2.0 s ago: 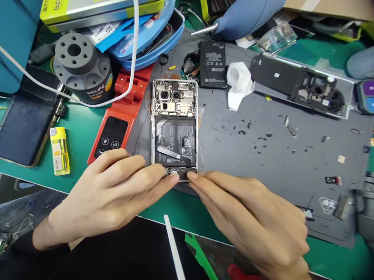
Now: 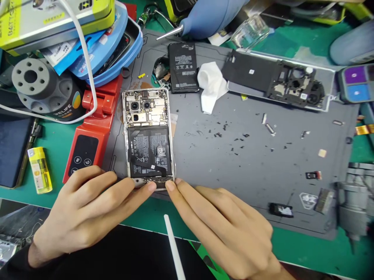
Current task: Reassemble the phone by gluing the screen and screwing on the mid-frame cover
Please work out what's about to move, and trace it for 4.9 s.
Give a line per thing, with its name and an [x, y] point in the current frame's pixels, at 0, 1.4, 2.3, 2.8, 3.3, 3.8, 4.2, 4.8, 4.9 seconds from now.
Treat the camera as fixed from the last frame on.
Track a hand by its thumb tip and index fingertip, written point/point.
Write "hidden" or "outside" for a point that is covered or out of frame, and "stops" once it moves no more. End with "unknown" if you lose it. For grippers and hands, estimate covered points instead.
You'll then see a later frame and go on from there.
small black bottom board cover: [160, 184] [161, 183] [166, 184] [171, 196] [169, 191] [166, 185] [162, 185] stops
left hand: [121, 195]/[150, 187] [126, 186]/[148, 190] unknown
right hand: [193, 207]/[167, 188] [189, 201]/[171, 189] [184, 189]/[179, 182] [189, 195]/[178, 188] [187, 191]/[176, 183] [182, 185]/[174, 181] [180, 184]/[171, 181] [183, 189]/[173, 185] [183, 191]/[171, 184]

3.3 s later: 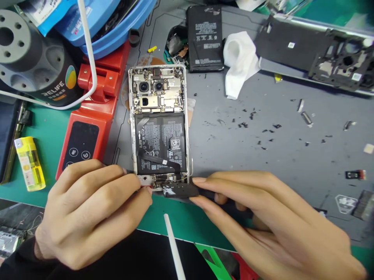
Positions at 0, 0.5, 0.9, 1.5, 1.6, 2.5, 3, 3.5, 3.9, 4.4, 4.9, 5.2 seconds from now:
small black bottom board cover: [180, 191] [175, 182] [172, 183] [171, 181] [171, 181] [168, 183] [168, 182] [169, 185] [171, 183] [171, 183] hidden hidden
small black speaker module: [313, 215] [313, 215] [313, 215] [313, 215] [313, 215] [313, 215] [313, 215] [313, 215] [313, 215] [322, 229] [139, 188] [150, 186]
left hand: [128, 199]/[144, 195] [129, 200]/[143, 194] [138, 194]/[159, 191] [133, 188]/[157, 189] [132, 188]/[158, 190] [133, 192]/[159, 188] [131, 193]/[159, 184] [136, 206]/[164, 192] [123, 197]/[157, 198] [130, 276]/[132, 234] [124, 200]/[119, 191] [133, 190]/[133, 182]
right hand: [202, 190]/[190, 181] [195, 183]/[188, 179] [192, 182]/[184, 179] [196, 188]/[186, 183] [196, 190]/[184, 182] [198, 189]/[179, 180] [196, 193]/[176, 183] [208, 193]/[181, 182] [332, 220]/outside [306, 218]/[320, 220] [151, 189]/[145, 180] [169, 190]/[162, 173]

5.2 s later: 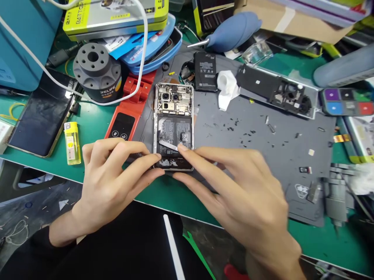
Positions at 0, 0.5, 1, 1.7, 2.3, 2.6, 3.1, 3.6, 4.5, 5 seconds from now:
left hand: [154, 166]/[157, 157] [153, 166]/[167, 162] [150, 179]/[167, 167] [154, 179]/[170, 167] [154, 177]/[165, 171] [149, 185]/[162, 171] [143, 166]/[154, 164] [143, 161]/[154, 157] [142, 167]/[158, 162] [146, 174]/[163, 170]
right hand: [182, 169]/[181, 150] [192, 175]/[192, 167] [189, 174]/[181, 162] [189, 170]/[180, 161] [187, 172]/[174, 167] [187, 176]/[172, 168] [179, 176]/[172, 169] [168, 170]/[160, 165] [185, 170]/[174, 168] [178, 173]/[170, 170]

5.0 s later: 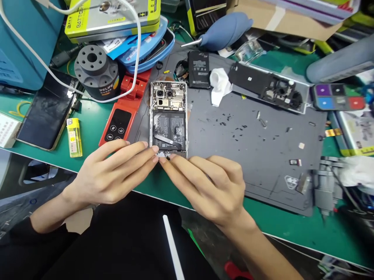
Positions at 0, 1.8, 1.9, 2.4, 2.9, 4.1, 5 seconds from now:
opened smartphone with exposed battery: [168, 121] [168, 121] [168, 121] [168, 121] [170, 119] [165, 101] [217, 157]
small black speaker module: [162, 155] [154, 146] [154, 146] [154, 146] [154, 146] hidden hidden
gray precision screwdriver: hidden [367, 177] outside outside outside outside outside
left hand: [141, 165]/[157, 162] [137, 164]/[166, 159] [138, 160]/[171, 155] [154, 159]/[196, 152] [175, 151]/[153, 126] [166, 138]/[159, 103] [180, 166]/[228, 177]
right hand: [172, 165]/[163, 162] [368, 180]/[359, 180] outside [343, 188]/[339, 181] outside outside outside

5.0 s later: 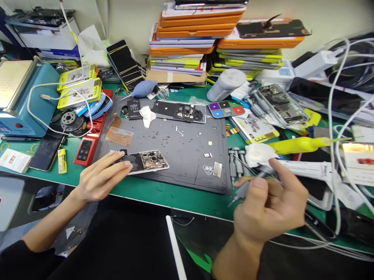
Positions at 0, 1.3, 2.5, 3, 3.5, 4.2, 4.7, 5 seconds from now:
opened smartphone with exposed battery: [143, 162] [135, 162] stops
left hand: [120, 169]/[135, 171] [122, 173]/[134, 169] [120, 172]/[133, 166] [128, 180]/[123, 143] [125, 174]/[131, 159] [129, 179]/[133, 159] [129, 173]/[134, 160] [129, 173]/[133, 158]
right hand: [247, 175]/[267, 159] [152, 179]/[144, 176] unknown

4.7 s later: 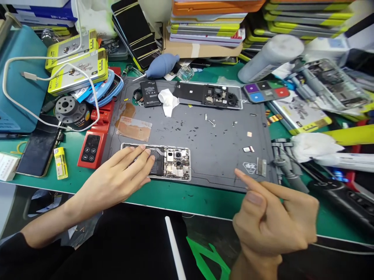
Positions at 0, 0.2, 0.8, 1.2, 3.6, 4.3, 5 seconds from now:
black mid-frame cover with camera cutouts: [202, 94] [202, 94] [202, 94] [202, 94] [202, 94] [203, 68] [205, 27]
left hand: [148, 176]/[154, 159] [150, 176]/[154, 156] [147, 171]/[158, 139] [144, 173]/[157, 152] [160, 155]/[164, 121] unknown
right hand: [249, 188]/[250, 172] [293, 190]/[293, 172] [297, 172]/[297, 160] [295, 162]/[300, 152] [276, 149]/[272, 137] [280, 152]/[273, 139] [277, 152]/[270, 139]

